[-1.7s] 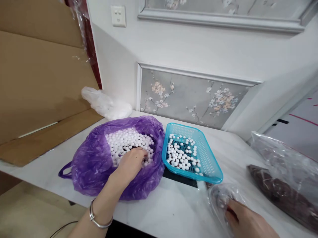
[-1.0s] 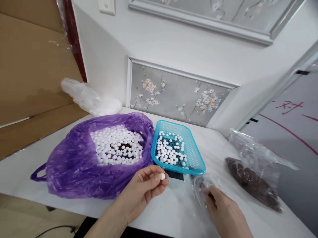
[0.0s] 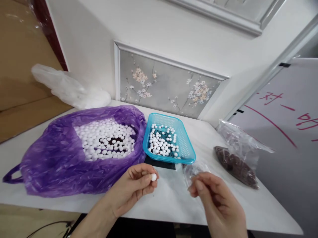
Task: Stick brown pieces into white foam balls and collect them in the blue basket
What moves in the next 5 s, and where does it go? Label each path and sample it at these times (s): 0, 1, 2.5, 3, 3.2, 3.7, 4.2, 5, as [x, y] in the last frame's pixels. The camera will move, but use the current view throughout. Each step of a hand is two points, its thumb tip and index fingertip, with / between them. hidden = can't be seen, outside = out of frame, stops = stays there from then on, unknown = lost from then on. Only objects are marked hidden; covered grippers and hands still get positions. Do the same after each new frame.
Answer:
white foam ball: [154, 177] [153, 181] [157, 184] [157, 187] [158, 189] [157, 186] [157, 187] hidden
small brown stem piece: [191, 184] [156, 187] [160, 186] hidden hidden hidden hidden hidden
left hand: [153, 178]/[153, 174] [154, 187]/[156, 176] [158, 188]/[158, 184] [160, 191]/[160, 185] [161, 192]/[161, 187] [160, 188]/[161, 185] [163, 191]/[164, 190] [134, 139]/[140, 137]
right hand: [198, 181]/[196, 180] [159, 185]/[158, 187] [166, 184]/[162, 184] [161, 184]/[161, 192] [162, 185]/[162, 195] [167, 183]/[162, 189] [163, 180]/[162, 190] [160, 187]/[161, 185]

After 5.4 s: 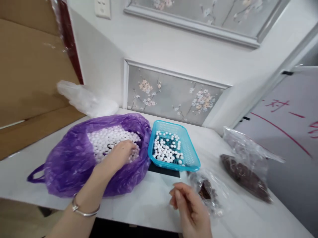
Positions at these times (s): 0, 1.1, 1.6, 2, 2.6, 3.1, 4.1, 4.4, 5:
white foam ball: hidden [160, 174] [165, 178] [165, 182] [163, 183] [163, 186] [166, 188] [165, 190] [167, 195]
small brown stem piece: hidden hidden hidden [197, 188] [166, 191] [166, 193] [168, 192] hidden hidden
left hand: [139, 151]/[138, 148] [161, 174]/[165, 171] [166, 178]/[168, 176] [165, 185]/[165, 178] [163, 186]/[165, 180] [164, 188]/[166, 183] [167, 191]/[169, 187] [167, 193]/[168, 181] [170, 203]/[169, 194]
right hand: [179, 192]/[175, 188] [200, 185]/[197, 192] [205, 185]/[203, 188] [200, 190]/[198, 187] [171, 190]/[170, 191] [169, 191]/[168, 192] [174, 191]/[169, 193] [171, 193]/[172, 192] [171, 194]/[173, 195]

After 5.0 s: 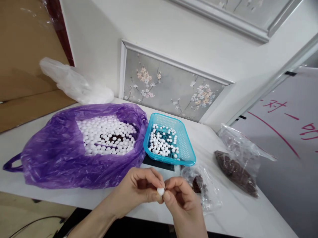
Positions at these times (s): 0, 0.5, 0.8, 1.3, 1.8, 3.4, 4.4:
white foam ball: [160, 191] [166, 197] [164, 197] [163, 194] [162, 194] hidden hidden
left hand: [163, 200]/[163, 191] [165, 202]/[165, 193] [162, 204]/[164, 198] [160, 198]/[164, 194] [162, 199]/[166, 194] [115, 144]/[115, 140] [143, 169]/[144, 159]
right hand: [164, 190]/[166, 191] [170, 195]/[170, 194] [167, 196]/[168, 194] [167, 194]/[166, 193] [167, 191]/[163, 194] unknown

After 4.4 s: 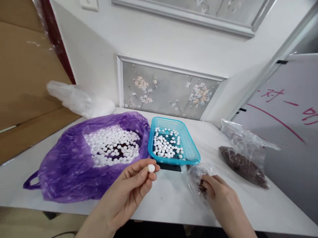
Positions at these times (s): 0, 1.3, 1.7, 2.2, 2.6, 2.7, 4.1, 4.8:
white foam ball: [151, 169] [164, 176] [165, 177] [165, 179] [166, 179] [165, 178] [166, 182] [167, 183]
left hand: [151, 172]/[151, 163] [165, 177]/[167, 172] [165, 179]/[167, 175] [166, 180]/[167, 176] [166, 180]/[166, 176] [166, 181]/[167, 176] [166, 185]/[167, 179] [168, 185]/[167, 181]
right hand: [208, 181]/[199, 179] [180, 179]/[176, 172] [175, 185]/[177, 184] [176, 183]/[177, 183] [180, 180]/[178, 182] [179, 181]/[177, 179] [172, 187]/[177, 186] [171, 185]/[177, 184]

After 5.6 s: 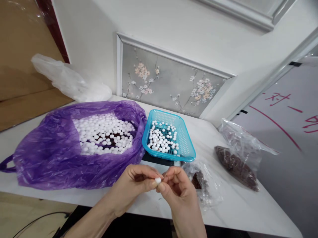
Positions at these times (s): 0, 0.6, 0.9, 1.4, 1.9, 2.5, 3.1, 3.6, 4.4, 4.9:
white foam ball: hidden hidden hidden hidden hidden [130, 136] [163, 176] [156, 176] [155, 176] [154, 179]
small brown stem piece: hidden hidden hidden hidden hidden hidden hidden [168, 182] [162, 184] [158, 187]
left hand: [160, 183]/[159, 180] [159, 182]/[160, 181] [162, 184]/[161, 183] [158, 141]/[165, 135] [116, 144]/[115, 140] [131, 139]/[132, 135] [164, 174]/[165, 172] [156, 178]/[158, 167] [152, 175]/[156, 174] [156, 179]/[157, 179]
right hand: [157, 181]/[165, 180] [163, 180]/[163, 177] [160, 178]/[163, 179] [195, 182]/[189, 186] [192, 185]/[188, 191] [200, 175]/[192, 178] [194, 176]/[193, 175] [172, 182]/[171, 179] [166, 185]/[168, 181] [160, 185]/[163, 186]

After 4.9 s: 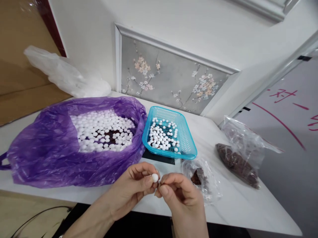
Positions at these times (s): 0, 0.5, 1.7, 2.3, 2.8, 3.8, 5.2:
white foam ball: [155, 178] [157, 180] [157, 176] [164, 162] hidden hidden hidden
white foam ball: hidden hidden hidden hidden hidden [139, 157] [150, 176]
small brown stem piece: [158, 186] [158, 186] [160, 176] hidden hidden hidden hidden
left hand: [156, 178]/[157, 178] [157, 181]/[158, 178] [158, 178]/[159, 176] [166, 160]/[166, 161] [119, 133]/[121, 131] [139, 159]/[140, 154] [150, 177]/[150, 174]
right hand: [160, 184]/[163, 185] [158, 185]/[162, 187] [170, 182]/[166, 178] [201, 179]/[197, 177] [192, 180]/[188, 186] [202, 176]/[203, 171] [162, 189]/[161, 190]

